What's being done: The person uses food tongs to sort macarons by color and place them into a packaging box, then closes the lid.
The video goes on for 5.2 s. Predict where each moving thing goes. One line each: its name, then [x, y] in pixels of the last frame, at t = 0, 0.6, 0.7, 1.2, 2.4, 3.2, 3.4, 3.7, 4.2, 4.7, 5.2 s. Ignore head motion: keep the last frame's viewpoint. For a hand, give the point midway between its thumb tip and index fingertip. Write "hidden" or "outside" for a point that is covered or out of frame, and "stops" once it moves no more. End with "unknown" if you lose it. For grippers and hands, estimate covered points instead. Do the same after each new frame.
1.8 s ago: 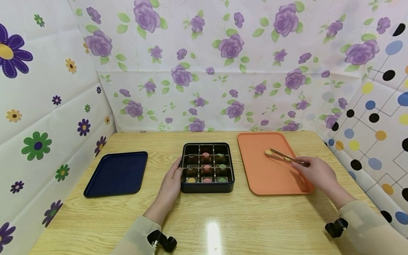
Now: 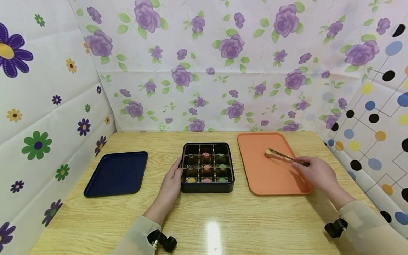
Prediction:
metal food tongs: [288, 158] [282, 155] [282, 154] [280, 153] [278, 153] [272, 149] [267, 148] [259, 147] [243, 149] [227, 153] [215, 159]
yellow macaron: [268, 152] [260, 147] [260, 148] [260, 147] [260, 148] [255, 143] [248, 143] [240, 142] [224, 145] [207, 151] [196, 157]
right hand: [287, 160] [282, 157] [282, 156] [278, 155] [277, 156] [272, 153] [266, 151] [260, 150] [245, 152] [230, 154] [219, 159]

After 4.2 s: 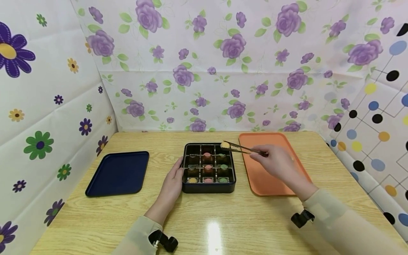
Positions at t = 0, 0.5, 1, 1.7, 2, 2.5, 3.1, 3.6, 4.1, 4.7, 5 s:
metal food tongs: [244, 149] [228, 154] [217, 159] [213, 161] [212, 161] [211, 160] [225, 156] [242, 156] [260, 155] [280, 157] [286, 156]
yellow macaron: [225, 145] [209, 151] [197, 157] [194, 160] [193, 160] [193, 168] stops
right hand: [247, 152] [231, 155] [220, 159] [216, 161] [215, 162] [216, 161] [229, 158] [245, 158] [261, 157] [280, 159] [286, 158]

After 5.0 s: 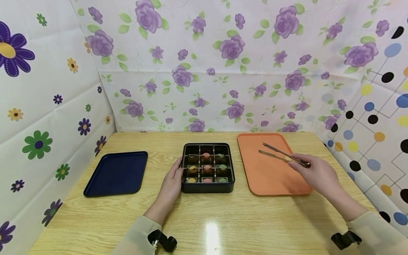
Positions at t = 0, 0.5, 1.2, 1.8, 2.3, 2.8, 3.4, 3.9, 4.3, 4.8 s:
metal food tongs: [284, 156] [291, 156] [302, 158] [307, 161] [308, 164] [308, 165] [308, 165] [307, 163] [304, 161] [295, 157]
yellow macaron: [287, 159] [287, 159] [287, 159] [287, 159] [287, 159] [288, 158] [287, 158] [286, 155] [283, 153] [273, 149]
right hand: [284, 158] [292, 159] [302, 160] [306, 163] [307, 166] [308, 167] [308, 168] [307, 166] [304, 163] [295, 159]

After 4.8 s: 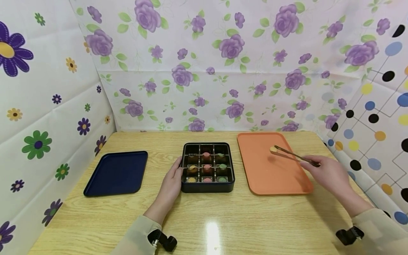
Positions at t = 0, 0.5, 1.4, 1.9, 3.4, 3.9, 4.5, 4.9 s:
metal food tongs: [295, 157] [283, 154] [259, 150] [244, 151] [216, 149] [212, 149] stops
yellow macaron: [273, 149] [261, 147] [238, 146] [223, 146] [197, 148] [194, 148] [193, 149] [192, 155]
right hand: [295, 159] [283, 156] [261, 153] [246, 153] [219, 150] [215, 150] stops

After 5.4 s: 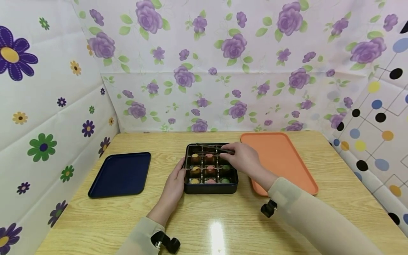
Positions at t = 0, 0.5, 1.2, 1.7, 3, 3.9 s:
metal food tongs: [214, 149] [225, 148] [247, 146] [268, 147] [310, 152] [324, 158]
right hand: [218, 151] [227, 150] [248, 148] [267, 149] [307, 156] [322, 162]

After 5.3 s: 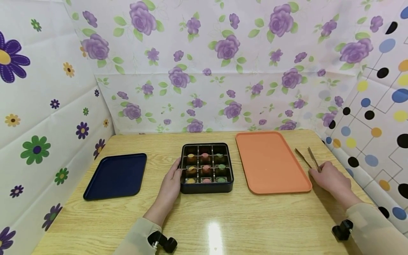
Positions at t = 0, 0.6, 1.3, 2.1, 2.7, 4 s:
metal food tongs: [310, 161] [311, 163] [329, 160] stops
left hand: [178, 161] [178, 160] [175, 155] [155, 155] [138, 160] [109, 168]
right hand: [312, 169] [310, 167] [290, 150] [246, 146] [211, 152] [153, 183]

